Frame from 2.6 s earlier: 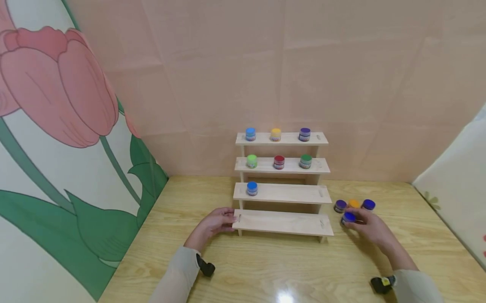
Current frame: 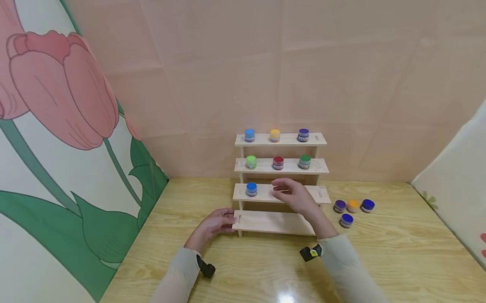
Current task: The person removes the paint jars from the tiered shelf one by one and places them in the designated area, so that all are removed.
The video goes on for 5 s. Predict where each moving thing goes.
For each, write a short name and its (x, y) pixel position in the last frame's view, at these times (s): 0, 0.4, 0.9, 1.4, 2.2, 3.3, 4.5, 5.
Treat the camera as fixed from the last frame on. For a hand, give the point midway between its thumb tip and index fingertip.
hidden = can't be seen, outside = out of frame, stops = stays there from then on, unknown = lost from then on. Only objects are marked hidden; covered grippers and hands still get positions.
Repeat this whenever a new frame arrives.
light blue paint jar: (251, 189) (251, 189) (251, 189) (251, 188) (257, 188) (280, 193) (323, 202) (336, 205)
right hand: (281, 188) (273, 188) (264, 188) (259, 187) (263, 187) (286, 191) (330, 200) (343, 202)

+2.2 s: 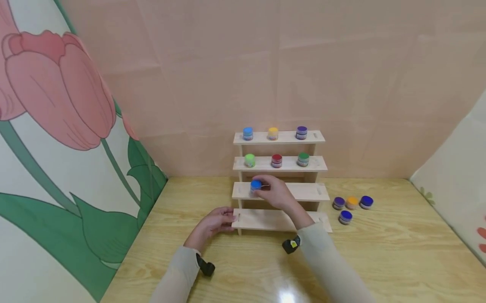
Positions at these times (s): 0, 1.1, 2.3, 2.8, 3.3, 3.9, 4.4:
light blue paint jar: (256, 187) (279, 191) (322, 200) (335, 202) (351, 204) (361, 208) (364, 212)
right hand: (261, 185) (285, 189) (329, 197) (341, 199) (357, 202) (368, 205) (371, 209)

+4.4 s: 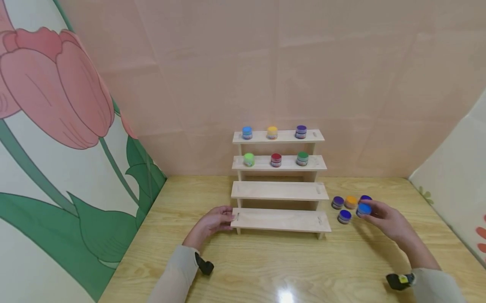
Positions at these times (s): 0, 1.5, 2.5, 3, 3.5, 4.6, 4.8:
right hand: (370, 209) (367, 214) (361, 191) (346, 174) (337, 164) (317, 154) (315, 154)

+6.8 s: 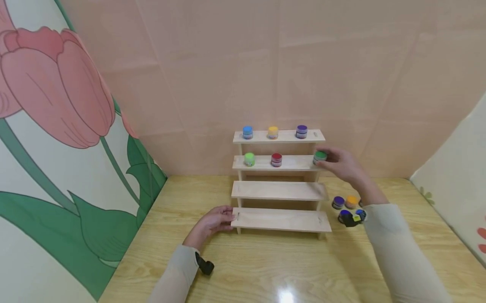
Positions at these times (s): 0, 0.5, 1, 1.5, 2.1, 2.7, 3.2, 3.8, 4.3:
dark green paint jar: (320, 158) (329, 162) (341, 167) (352, 174) (360, 181) (370, 188) (376, 195) (380, 201) (380, 207)
right hand: (324, 156) (334, 160) (347, 165) (358, 171) (368, 178) (377, 185) (382, 192) (387, 200) (387, 205)

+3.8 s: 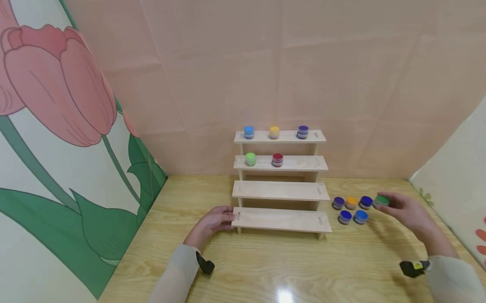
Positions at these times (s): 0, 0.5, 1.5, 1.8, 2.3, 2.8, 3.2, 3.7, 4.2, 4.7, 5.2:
dark green paint jar: (380, 202) (381, 208) (378, 215) stops
right hand: (387, 201) (387, 206) (383, 213) (382, 213) (386, 205) (370, 183) (349, 172) (326, 164) (308, 159) (297, 156) (290, 156)

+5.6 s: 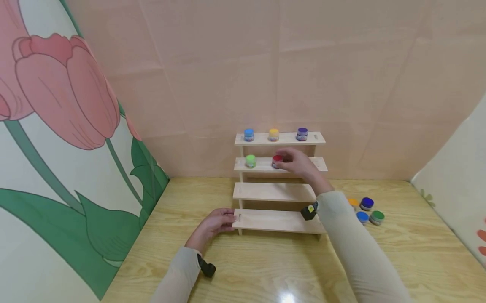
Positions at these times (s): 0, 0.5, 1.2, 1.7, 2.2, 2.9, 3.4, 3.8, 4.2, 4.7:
red paint jar: (277, 162) (277, 161) (287, 161) (299, 167) (318, 177) (336, 192) (347, 203) (354, 211) (357, 219) (358, 226)
right hand: (284, 158) (283, 161) (292, 161) (305, 166) (323, 176) (343, 191) (354, 202) (361, 211) (364, 218) (364, 227)

